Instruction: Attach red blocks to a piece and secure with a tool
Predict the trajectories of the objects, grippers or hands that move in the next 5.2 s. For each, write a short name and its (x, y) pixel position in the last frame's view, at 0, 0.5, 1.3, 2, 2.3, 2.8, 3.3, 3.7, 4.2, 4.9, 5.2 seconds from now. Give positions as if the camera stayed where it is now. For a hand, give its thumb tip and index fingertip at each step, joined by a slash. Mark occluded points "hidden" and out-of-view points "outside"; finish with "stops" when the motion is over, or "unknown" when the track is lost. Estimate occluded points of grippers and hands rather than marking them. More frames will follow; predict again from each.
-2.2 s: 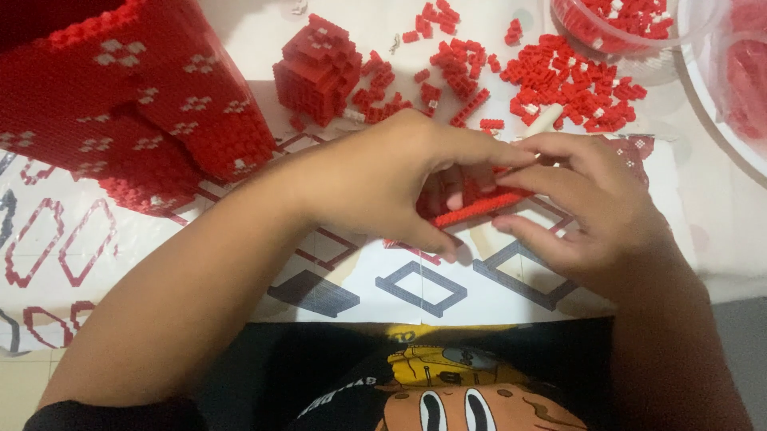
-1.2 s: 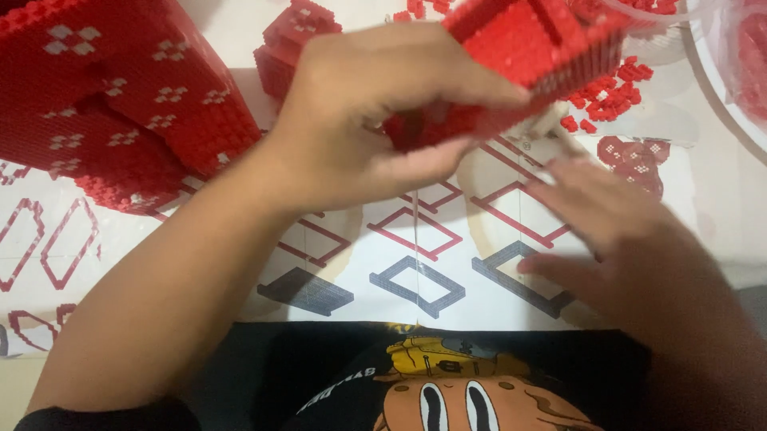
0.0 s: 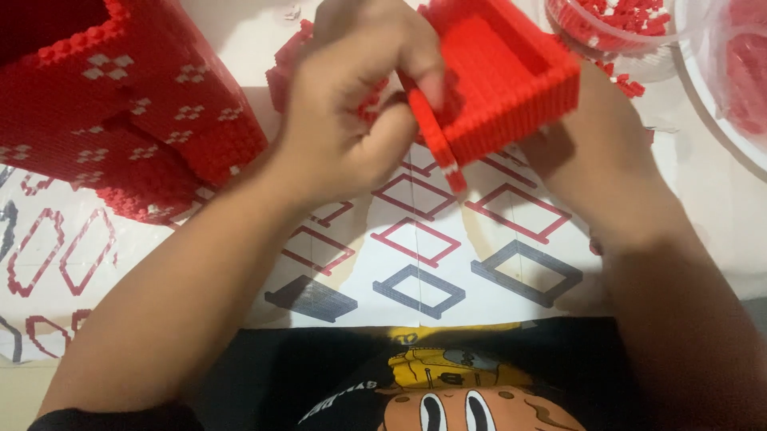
red block drawer piece: (489, 84) (487, 202) (513, 196) (528, 206) (517, 164) (509, 87) (478, 26) (438, 5) outside (455, 86) (464, 90)
small red brick: hidden hidden (587, 257) (656, 260) (607, 220) (540, 166) stops
left hand: (416, 100)/(429, 101) (469, 205)/(470, 209) (482, 234)/(473, 241) (482, 240)/(482, 236) (482, 209)/(489, 171) (458, 127)/(459, 83) (381, 9)/outside (468, 175)/outside (451, 58)/outside (458, 86)/outside (486, 134)/outside
right hand: (509, 99)/(518, 127) (525, 243)/(519, 228) (563, 264)/(565, 239) (643, 272)/(633, 255) (613, 158)/(608, 140) (517, 139)/(556, 36) (496, 52)/(512, 3) (476, 78)/outside (512, 105)/outside (500, 7)/(514, 44) (506, 30)/(479, 52)

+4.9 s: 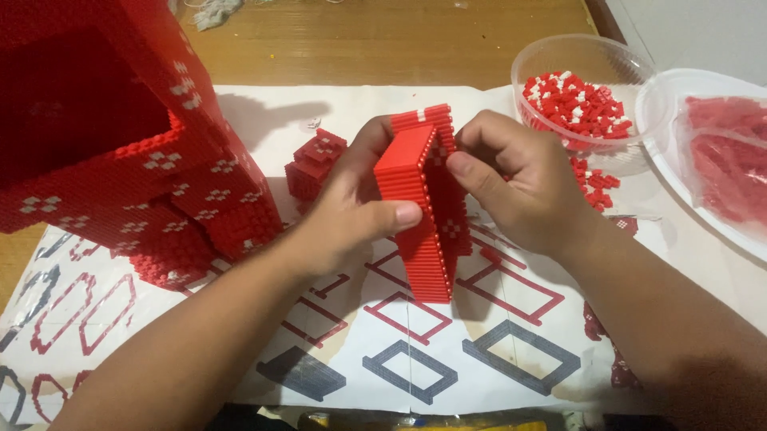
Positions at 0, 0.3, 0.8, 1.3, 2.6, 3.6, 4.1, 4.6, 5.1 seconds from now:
red block drawer piece: (425, 204) (429, 208) (434, 214) (444, 219) (440, 232) (427, 227) (408, 182) (470, 126) (472, 127)
left hand: (415, 209)/(426, 132) (430, 239)/(436, 153) (434, 242)/(442, 149) (446, 270)/(440, 155) (437, 264)/(452, 153) (395, 187)/(430, 129) (353, 111)/(428, 151) (343, 108)/(378, 129) (299, 100)/(357, 116)
right hand: (454, 156)/(470, 175) (459, 169)/(446, 180) (460, 172)/(459, 186) (463, 172)/(443, 180) (473, 178)/(477, 191) (489, 173)/(479, 173) (450, 168)/(436, 164) (492, 131)/(485, 121) (484, 119)/(484, 120)

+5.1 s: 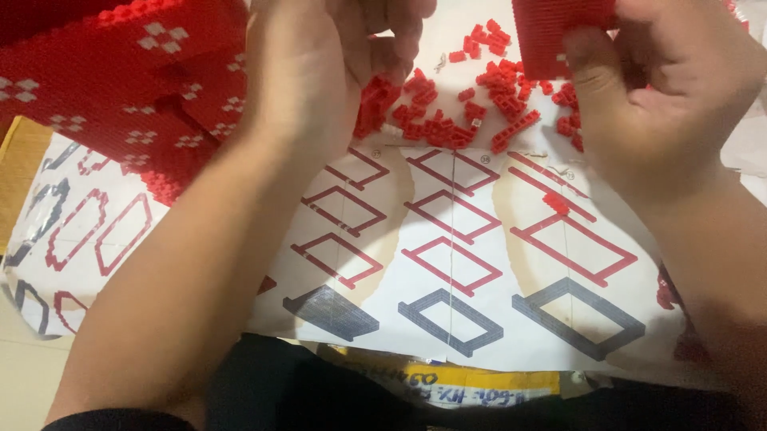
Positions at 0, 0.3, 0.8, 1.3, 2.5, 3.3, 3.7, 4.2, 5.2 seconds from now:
red block drawer piece: (561, 30) (544, 48) (526, 54) (487, 79) (514, 86) (510, 95) (521, 87) (524, 88) (514, 84)
long thin red block strip: hidden hidden hidden hidden (586, 142) (573, 159) (573, 145) (566, 157) (552, 180)
left hand: outside outside/(415, 57) (483, 50)/outside (485, 13)/outside (521, 164)/(481, 98) (523, 152)/(544, 125) (541, 156)/(539, 118) (538, 156)/(535, 128) (513, 135)/(519, 133)
right hand: (582, 16)/(579, 21) (564, 42)/(577, 51) (540, 68)/(558, 75) (517, 129)/(522, 131) (567, 168)/(581, 136) (564, 178)/(557, 141) (560, 159)/(555, 141) (535, 190)/(525, 145) (570, 179)/(551, 157)

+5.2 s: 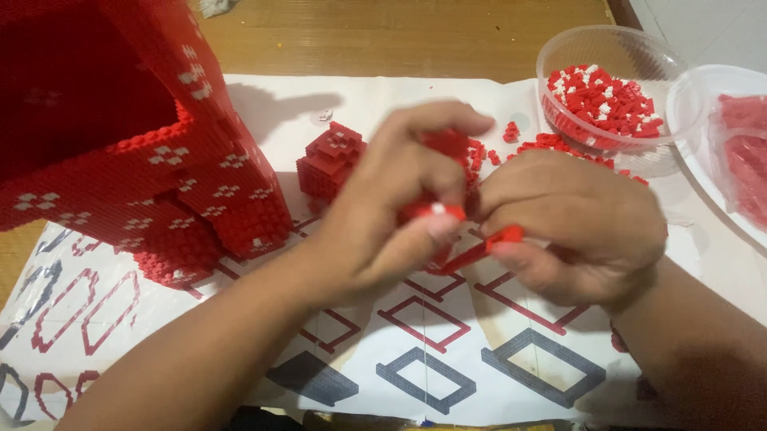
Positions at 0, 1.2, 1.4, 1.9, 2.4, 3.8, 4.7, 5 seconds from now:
red block drawer piece: (446, 180) (403, 257) (405, 274) (397, 286) (401, 219) (450, 278) (449, 267) (456, 270)
long thin red block strip: (482, 250) (533, 182) (528, 203) (494, 217) (519, 236) stops
small red brick: (505, 252) (505, 252) (505, 252) (505, 252) (505, 252) (505, 252) (485, 238) (471, 234)
left hand: (447, 219)/(456, 213) (426, 145)/(452, 179) (447, 155)/(451, 224) (441, 176)/(464, 235) (383, 101)/(388, 150) (390, 252)/(394, 266) (398, 293)/(406, 286) (410, 315)/(421, 299)
right hand: (498, 247)/(486, 228) (508, 98)/(501, 119) (477, 140)/(492, 164) (477, 209)/(488, 207) (478, 202)/(476, 213) (495, 224)/(517, 221) (518, 242)/(528, 247) (499, 239)/(502, 244)

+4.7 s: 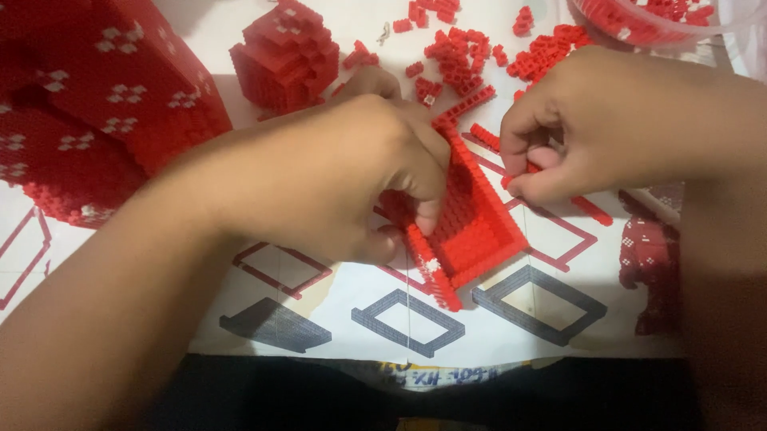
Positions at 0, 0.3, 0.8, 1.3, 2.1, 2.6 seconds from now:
red block drawer piece: (461, 221) (468, 224) (457, 213) (400, 217) (398, 226) (400, 225)
small red brick: (508, 182) (491, 178) (468, 150) (366, 282) (366, 277) (369, 276)
left hand: (395, 253)/(406, 246) (409, 277)/(423, 260) (379, 237)/(417, 249) (363, 281)/(364, 250) (347, 270)/(358, 270) (328, 250)/(359, 273)
right hand: (539, 184)/(551, 190) (516, 181)/(519, 186) (479, 159)/(497, 147) (416, 290)/(409, 290) (415, 287)/(444, 291) (415, 279)/(449, 287)

